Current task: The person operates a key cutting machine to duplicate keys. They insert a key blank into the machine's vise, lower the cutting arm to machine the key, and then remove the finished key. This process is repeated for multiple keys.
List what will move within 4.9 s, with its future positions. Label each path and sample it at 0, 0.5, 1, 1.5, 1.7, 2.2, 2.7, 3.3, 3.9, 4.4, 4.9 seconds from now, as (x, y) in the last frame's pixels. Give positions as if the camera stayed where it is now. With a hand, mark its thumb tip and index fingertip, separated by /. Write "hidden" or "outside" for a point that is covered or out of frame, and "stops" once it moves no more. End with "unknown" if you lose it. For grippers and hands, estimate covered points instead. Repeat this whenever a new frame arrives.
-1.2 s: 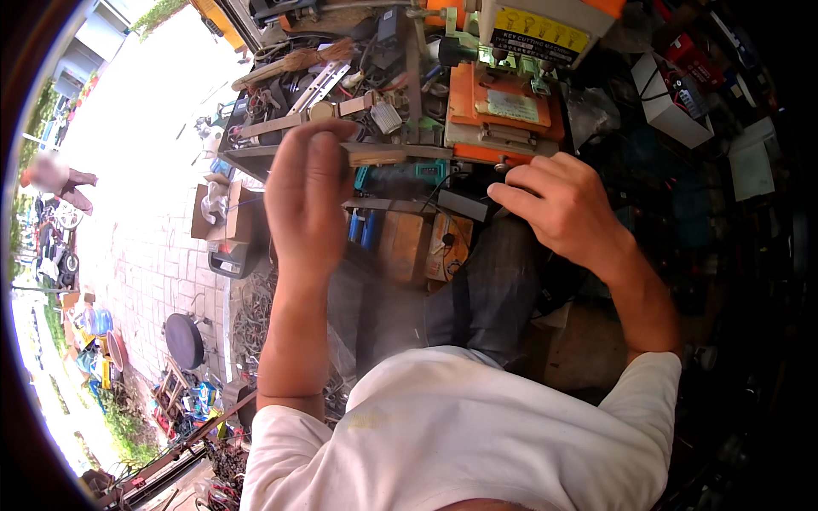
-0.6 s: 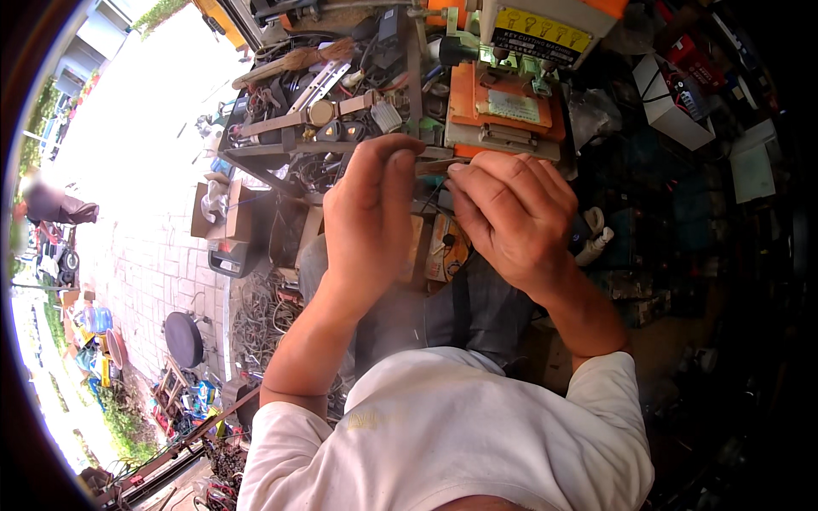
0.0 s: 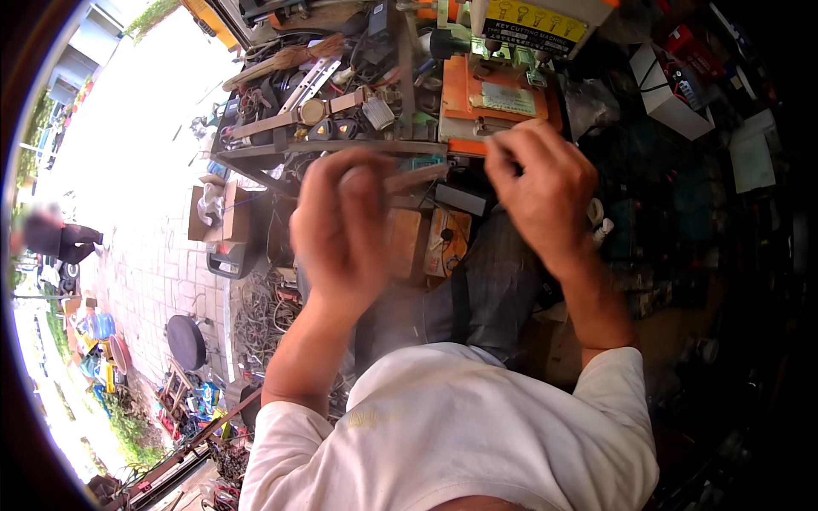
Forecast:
long-bladed metal key: (409, 180) (424, 178) (411, 191) (409, 197) (375, 176) (402, 178) (401, 181) (345, 217) (401, 232) (377, 223) (379, 217)
brass key with black head: (446, 236) (446, 236) (446, 236) (446, 236) (446, 236) (446, 236) (446, 236) (447, 235) (411, 206) (418, 232) (415, 236)
small thin metal file: hidden (448, 169) (433, 184) (426, 202) (471, 197) hidden hidden hidden hidden (443, 214) (416, 236)
left hand: (354, 168)/(377, 155) (391, 170)/(411, 163) (379, 164)/(408, 155) (363, 163)/(395, 152) (326, 156)/(360, 131) (365, 160)/(390, 130) (369, 165)/(390, 135) (337, 229)/(334, 219) (397, 235)/(393, 225) (391, 231)/(396, 226) (395, 220)/(406, 228)
right hand: (490, 155)/(498, 145) (446, 189)/(450, 161) (454, 191)/(440, 173) (461, 200)/(446, 191) (489, 199)/(483, 189) (430, 205)/(427, 181) (425, 202)/(425, 184) (454, 236)/(452, 229) (407, 219)/(407, 220) (450, 229)/(449, 209) (447, 244)/(428, 229)

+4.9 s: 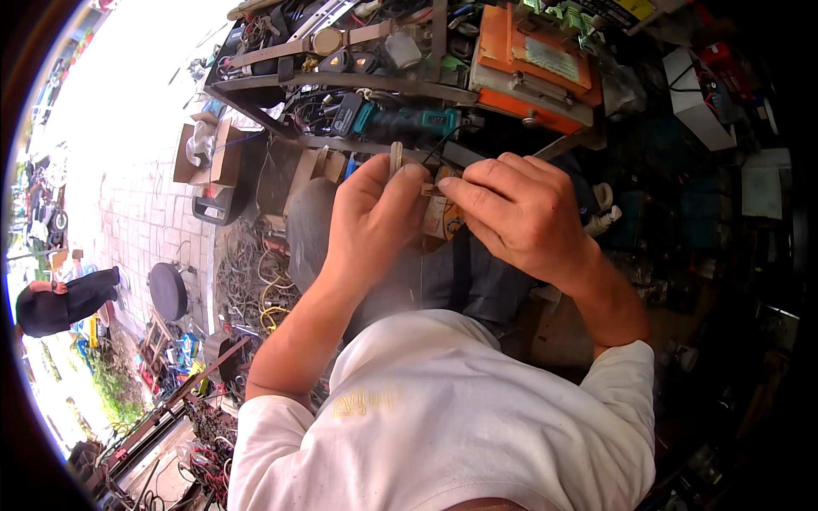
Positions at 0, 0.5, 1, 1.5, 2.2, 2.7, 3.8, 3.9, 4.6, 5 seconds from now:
long-bladed metal key: (395, 161) (391, 160) (361, 141) (341, 148) (366, 151) (375, 155) (300, 155) (303, 154) hidden hidden
brass key with black head: (429, 189) (425, 192) (414, 166) (401, 172) (425, 175) (418, 187) (346, 185) (354, 183) hidden hidden
small thin metal file: (436, 188) (433, 181) (431, 174) (507, 144) (444, 158) hidden hidden hidden hidden hidden
left hand: (414, 167)/(424, 178) (384, 158)/(404, 171) (378, 145)/(399, 146) (359, 160)/(385, 151) (394, 164)/(406, 160) (393, 167)/(408, 170) (305, 155)/(323, 165) (312, 155)/(332, 163) outside outside
right hand: (467, 203)/(452, 182) (487, 210)/(468, 191) (451, 183)/(448, 166) (503, 151)/(509, 141) (463, 183)/(457, 164) (460, 199)/(441, 183) (442, 70)/(428, 29) (432, 42)/outside unknown

